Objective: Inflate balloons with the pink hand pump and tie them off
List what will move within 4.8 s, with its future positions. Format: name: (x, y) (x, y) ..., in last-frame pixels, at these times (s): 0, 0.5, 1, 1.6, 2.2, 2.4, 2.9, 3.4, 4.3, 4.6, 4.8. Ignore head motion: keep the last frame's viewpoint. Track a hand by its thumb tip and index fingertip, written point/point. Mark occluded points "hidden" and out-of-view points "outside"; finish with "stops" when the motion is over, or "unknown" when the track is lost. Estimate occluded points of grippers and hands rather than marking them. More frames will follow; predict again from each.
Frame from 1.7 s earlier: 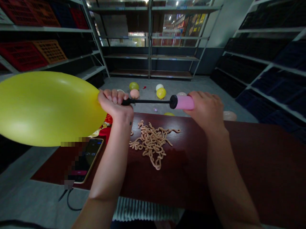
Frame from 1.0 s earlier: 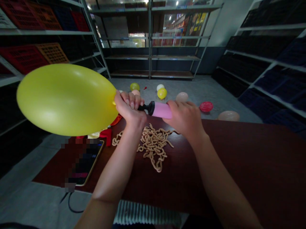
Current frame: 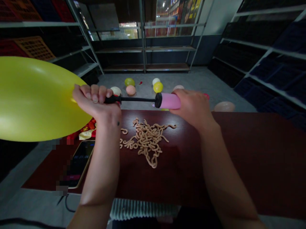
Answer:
yellow balloon with bear print: (33, 99) (55, 101) (13, 112) (38, 107) (39, 94) (28, 96) (8, 108) (24, 84) (109, 74) (110, 63) (111, 47)
pink hand pump: (168, 101) (149, 105) (161, 101) (171, 98) (150, 105) (153, 105) (174, 101) (154, 115) (164, 131) (166, 131) (169, 132)
left hand: (77, 84)/(88, 99) (99, 80)/(107, 98) (73, 84)/(78, 98) (75, 85)/(83, 96) (102, 84)/(108, 100) (98, 81)/(105, 100) (86, 86)/(91, 100) (108, 84)/(110, 97) (142, 89)/(139, 93) unknown
right hand: (170, 105)/(173, 98) (156, 108)/(156, 99) (168, 103)/(167, 98) (174, 99)/(179, 92) (159, 108)/(159, 104) (159, 108)/(160, 102) (174, 104)/(178, 98) (156, 123)/(159, 116) (163, 129)/(157, 131) (167, 127)/(156, 130) (170, 126)/(159, 128)

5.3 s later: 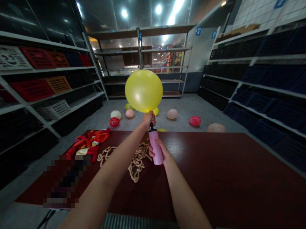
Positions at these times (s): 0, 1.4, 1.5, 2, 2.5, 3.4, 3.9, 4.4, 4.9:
yellow balloon with bear print: (144, 91) (94, 101) (97, 103) (59, 113) (36, 97) (86, 109) (62, 116) (62, 106) (97, 115)
pink hand pump: (155, 146) (148, 138) (147, 138) (143, 139) (141, 138) (144, 138) (141, 141) (144, 140) (146, 138)
left hand: (154, 113)/(151, 116) (130, 113)/(132, 121) (131, 115)/(132, 123) (113, 118)/(112, 125) (97, 106)/(95, 113) (126, 118)/(127, 125) (108, 119)/(106, 126) (107, 112)/(108, 120) (129, 118)/(130, 125)
right hand: (155, 139)/(148, 140) (146, 142)/(150, 135) (146, 142)/(150, 135) (144, 143)/(147, 136) (143, 142)/(146, 135) (145, 142)/(148, 136) (145, 145)/(146, 137) (146, 144)/(148, 136) (147, 143)/(151, 135)

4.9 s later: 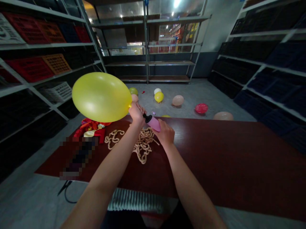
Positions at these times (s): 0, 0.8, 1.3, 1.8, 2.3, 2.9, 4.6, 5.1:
yellow balloon with bear print: (101, 97) (39, 104) (31, 66) (108, 64) (58, 93) (23, 74) (128, 94) (142, 99)
pink hand pump: (154, 123) (148, 128) (151, 126) (156, 123) (148, 126) (148, 126) (168, 140) (174, 136)
left hand: (136, 102)/(137, 109) (101, 105)/(101, 112) (104, 84)/(107, 95) (143, 95)/(145, 105) (118, 101)/(119, 110) (95, 86)/(98, 97) (134, 122)/(134, 127) unknown
right hand: (154, 128)/(158, 121) (150, 131)/(152, 123) (149, 129)/(154, 122) (153, 125)/(160, 120) (148, 129)/(152, 122) (147, 130)/(152, 123) (147, 147)/(144, 139) (147, 129)/(141, 121)

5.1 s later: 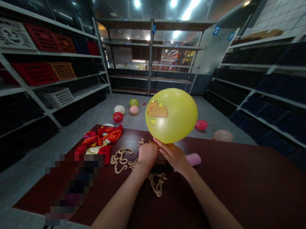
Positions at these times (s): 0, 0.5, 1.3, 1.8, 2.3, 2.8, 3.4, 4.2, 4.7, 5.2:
yellow balloon with bear print: (154, 114) (169, 121) (172, 122) (166, 123) (174, 123) (177, 123) (178, 123) (170, 124) (165, 124) (167, 124)
piece of beige string: hidden hidden hidden hidden hidden hidden (157, 144) (169, 150) (174, 145) (173, 144)
right hand: (160, 150)/(154, 140) (164, 150)/(161, 149) (166, 151)/(160, 147) (166, 150)/(163, 150) (168, 147)/(167, 146) (169, 145)/(167, 144) (170, 145)/(166, 143) (164, 150)/(161, 151) (165, 147)/(164, 150) (167, 148)/(166, 151)

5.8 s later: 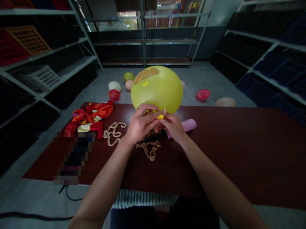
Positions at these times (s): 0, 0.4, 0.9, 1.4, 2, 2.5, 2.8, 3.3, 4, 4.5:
yellow balloon with bear print: (157, 90) (159, 89) (156, 89) (156, 90) (164, 90) (177, 92) (167, 86) (173, 62) (160, 75) (158, 83)
piece of beige string: (165, 113) (161, 111) (162, 113) (168, 111) (153, 118) (157, 115) (157, 109) (157, 114) (165, 118) (162, 117)
left hand: (161, 119)/(165, 114) (154, 117)/(159, 111) (156, 118)/(163, 113) (157, 115)/(161, 113) (156, 108)/(157, 108) (158, 109)/(158, 108) (149, 105)/(149, 104) (141, 108)/(142, 108) (160, 117)/(162, 114) (156, 114)/(156, 114)
right hand: (157, 117)/(156, 121) (163, 115)/(150, 111) (162, 110)/(154, 113) (183, 101)/(176, 110) (147, 125)/(147, 121) (149, 122)/(149, 124) (165, 110)/(165, 119) (164, 112)/(165, 117) (165, 110)/(166, 119) (164, 111)/(162, 116)

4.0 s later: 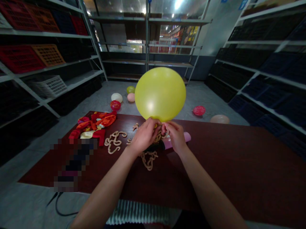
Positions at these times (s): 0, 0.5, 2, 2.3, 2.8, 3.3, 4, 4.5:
yellow balloon with bear print: (160, 94) (159, 100) (160, 104) (159, 106) (158, 105) (160, 105) (164, 106) (169, 111)
piece of beige string: (164, 129) (161, 129) (155, 126) (147, 121) (156, 116) (159, 127) (158, 125) (157, 130)
left hand: (159, 128)/(161, 125) (156, 125)/(156, 125) (156, 122)/(154, 118) (143, 115)/(149, 129) (160, 126)/(164, 121) (158, 124)/(158, 125) (158, 124)/(157, 124) (157, 122)/(154, 128)
right hand: (164, 123)/(164, 130) (163, 123)/(161, 128) (154, 129)/(153, 130) (154, 128)/(154, 130) (163, 124)/(162, 125) (162, 127)/(159, 126) (159, 125)/(158, 126) (157, 130)/(155, 129)

